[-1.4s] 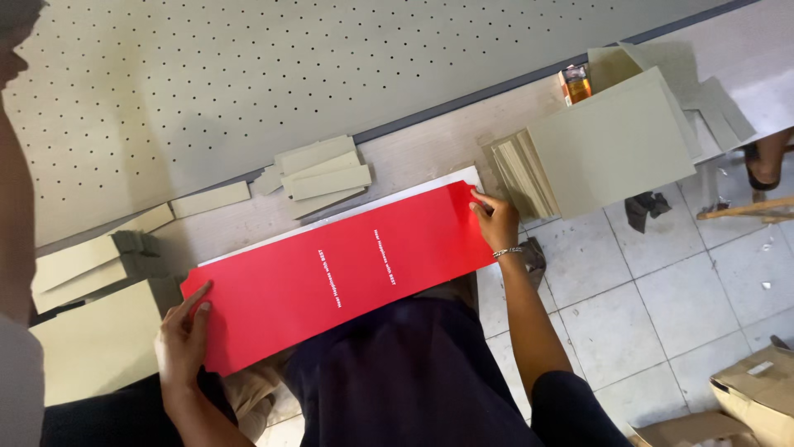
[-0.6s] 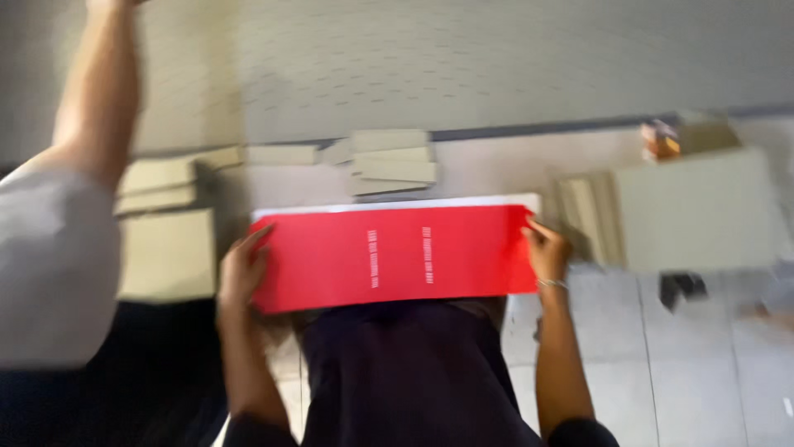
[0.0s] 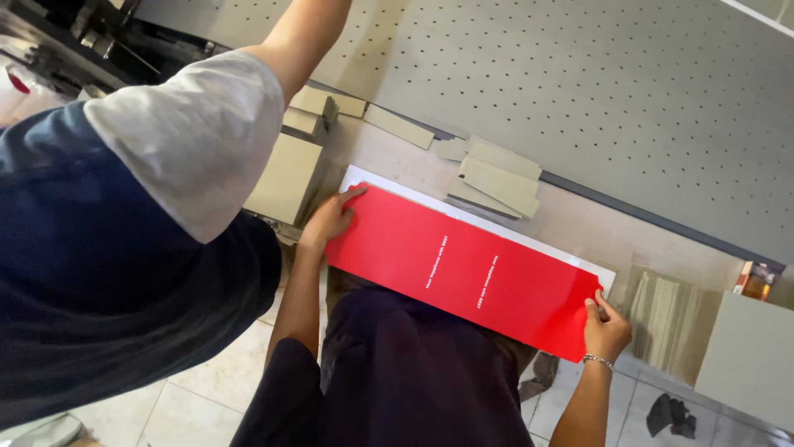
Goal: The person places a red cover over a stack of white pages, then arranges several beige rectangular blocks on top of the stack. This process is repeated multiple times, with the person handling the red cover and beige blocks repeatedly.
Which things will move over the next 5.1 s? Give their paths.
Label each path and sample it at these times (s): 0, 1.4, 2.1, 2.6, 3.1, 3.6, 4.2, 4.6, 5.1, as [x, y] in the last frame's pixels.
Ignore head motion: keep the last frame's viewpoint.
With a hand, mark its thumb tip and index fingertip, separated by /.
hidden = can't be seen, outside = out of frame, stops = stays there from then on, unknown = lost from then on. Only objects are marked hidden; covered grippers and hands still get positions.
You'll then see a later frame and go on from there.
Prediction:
red cover sheet with white back: [462, 271] [467, 267] [473, 263] [491, 264] [480, 268] [491, 264] [482, 272] [498, 277] [534, 215]
left hand: [351, 211]/[367, 188] [359, 199]/[372, 181] [398, 217]/[389, 184] [401, 218]/[389, 185] [491, 264]/[484, 244] [396, 206]/[392, 180] [439, 310]/[465, 294] [451, 290]/[472, 286] [358, 167]/[358, 154]
right hand: [586, 301]/[599, 292] [585, 301]/[592, 294] [587, 301]/[608, 292] [474, 253]/[505, 234] [552, 273]/[594, 261] [395, 234]/[408, 203] [454, 320]/[463, 281] [505, 301]/[490, 276] [639, 279]/[654, 273]

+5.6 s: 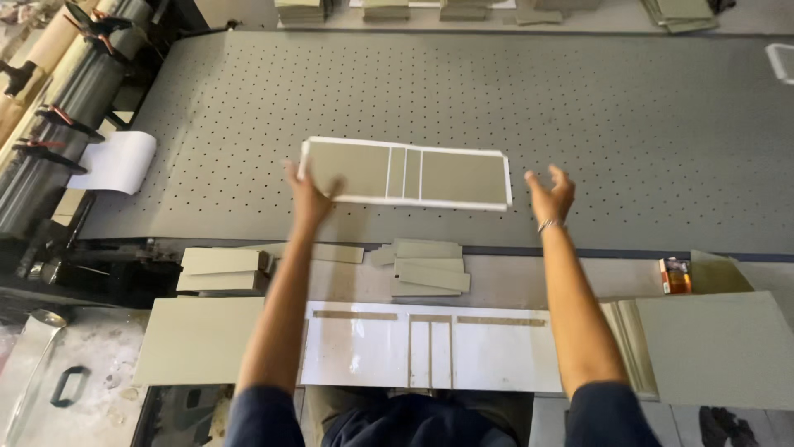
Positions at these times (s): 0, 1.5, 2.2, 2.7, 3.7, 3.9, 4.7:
large beige cardboard panel: [713, 348] [721, 369] [505, 367] stops
large beige cardboard panel: [198, 340] [198, 340] [198, 340] [198, 340] [233, 337] [340, 344] [353, 358]
left hand: [341, 173]/[306, 152] [384, 367]/[360, 329] [388, 365]/[363, 327] [307, 363]/[306, 334] [234, 367]/[253, 342] [356, 382]/[371, 360] [387, 402]/[392, 369]
right hand: [527, 175]/[551, 169] outside/[694, 397] [492, 398]/[467, 382] [488, 402]/[464, 374] [470, 410]/[465, 373] [469, 409]/[465, 372] [466, 393]/[465, 372]

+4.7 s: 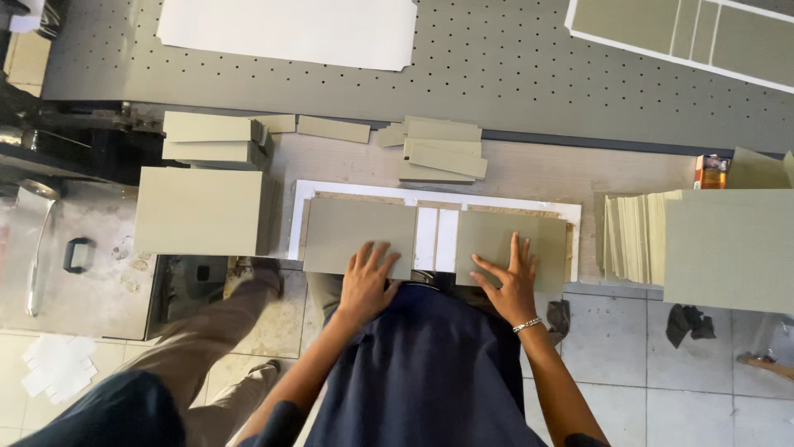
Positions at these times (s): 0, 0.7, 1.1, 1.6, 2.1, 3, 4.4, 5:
narrow beige cardboard strip: hidden [440, 161] [437, 162] [423, 162] [389, 159] [423, 240] stops
narrow beige cardboard strip: hidden [445, 153] [450, 156] [459, 148] [483, 163] [448, 243] stops
left hand: [393, 281]/[400, 251] [415, 189]/[420, 166] [405, 182]/[423, 147] [399, 176]/[414, 145] [370, 170]/[379, 147] [435, 274]/[428, 242] [425, 264]/[428, 233] [424, 254]/[427, 232]
right hand: [472, 277]/[473, 257] [462, 188]/[466, 162] [464, 180]/[468, 165] [470, 175]/[478, 151] [478, 193]/[497, 171] [440, 272]/[451, 246] [434, 286]/[452, 226] [430, 276]/[444, 218]

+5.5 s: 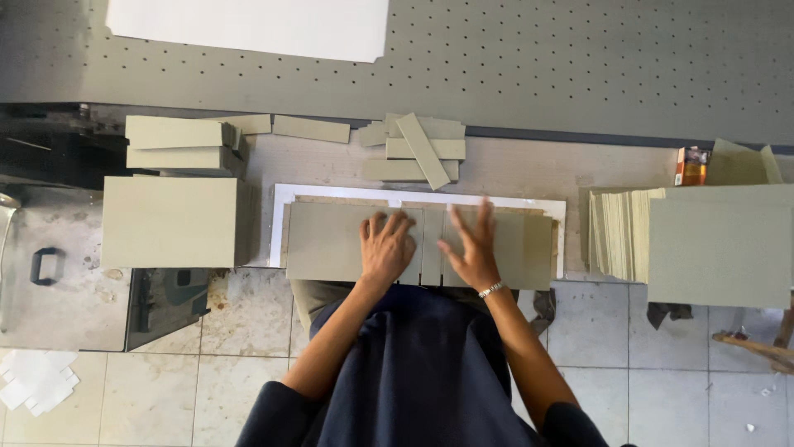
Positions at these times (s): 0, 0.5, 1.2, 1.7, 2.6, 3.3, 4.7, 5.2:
red cover sheet with white back: [246, 24] [246, 24] outside [274, 60] [439, 261] [456, 256] [414, 257] [393, 266]
left hand: [408, 239]/[413, 226] [373, 203]/[344, 177] [362, 203]/[338, 179] [317, 141]/[274, 132] [245, 240]/[253, 228] [277, 232]/[283, 212] [293, 230]/[296, 207] [286, 237]/[298, 205]
right hand: [438, 243]/[452, 205] [482, 179]/[513, 146] [430, 83]/[415, 41] [370, 18]/[352, 25] [574, 216]/[570, 195] [559, 244]/[560, 231] stops

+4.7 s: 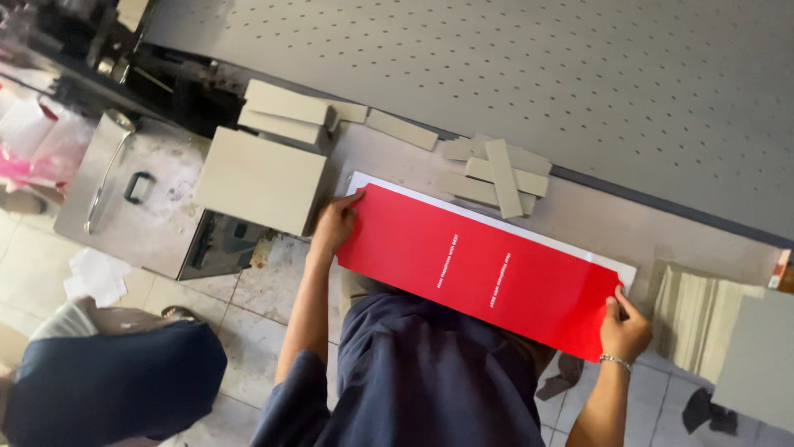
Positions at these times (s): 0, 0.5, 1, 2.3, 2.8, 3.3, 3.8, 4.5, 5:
red cover sheet with white back: [474, 271] [474, 272] [473, 271] [480, 262] [477, 266] [481, 266] [479, 266] [502, 223] [620, 129]
left hand: [354, 212]/[364, 191] [347, 216]/[366, 190] [347, 214]/[371, 188] [397, 208]/[387, 179] [500, 276]/[507, 249] [399, 207]/[390, 178] [454, 302]/[472, 271] [352, 183]/[356, 173] [438, 52]/[431, 42]
right hand: [610, 300]/[620, 289] [614, 301]/[621, 292] [614, 302]/[620, 292] [421, 256]/[429, 224] [575, 270]/[608, 252] [405, 243]/[414, 212] [483, 311]/[497, 273] [643, 287]/[648, 281] outside

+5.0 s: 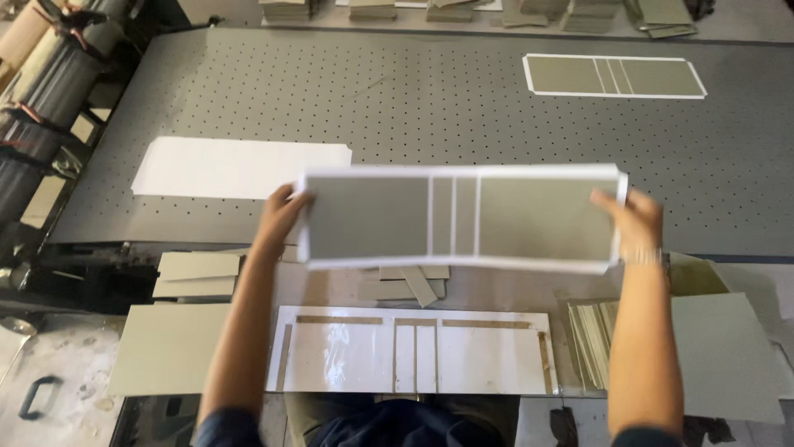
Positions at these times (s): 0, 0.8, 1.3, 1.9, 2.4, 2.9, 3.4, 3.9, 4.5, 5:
red cover sheet with white back: [459, 217] [563, 190] stops
large beige cardboard panel: [546, 219] [605, 170] [605, 170] hidden hidden hidden hidden hidden hidden hidden
large beige cardboard panel: [367, 217] [491, 166] stops
narrow beige cardboard strip: [442, 216] [542, 167] [542, 167] hidden hidden hidden hidden hidden hidden hidden
narrow beige cardboard strip: [465, 216] [561, 169] [561, 169] hidden hidden hidden hidden hidden hidden hidden
narrow beige cardboard strip: [419, 286] [419, 286] [419, 286] [419, 286] [419, 286] [419, 286] [419, 286] [419, 286] [419, 286] [409, 263]
large beige cardboard panel: [707, 354] [707, 354] [707, 354] [541, 375] [492, 363] [490, 360] [494, 358] [489, 354] stops
large beige cardboard panel: [171, 349] [171, 349] [171, 349] [171, 349] [171, 349] [171, 349] [177, 345] [322, 363] [336, 357] [336, 352]
left hand: [313, 198]/[308, 190] [344, 348]/[340, 331] [345, 356]/[342, 342] [348, 359]/[347, 345] [351, 360]/[348, 344] [262, 373]/[272, 348] [190, 398]/[191, 367] [338, 406]/[353, 387] [356, 398]/[364, 386] [386, 286]/[386, 268]
right hand: [592, 199]/[624, 205] [466, 356]/[472, 339] [645, 418]/[722, 364] [553, 419]/[526, 404] [488, 395]/[465, 377] [485, 395]/[461, 373] [475, 404]/[461, 372] [472, 401]/[459, 373] [452, 408]/[457, 370] [413, 292]/[426, 267]

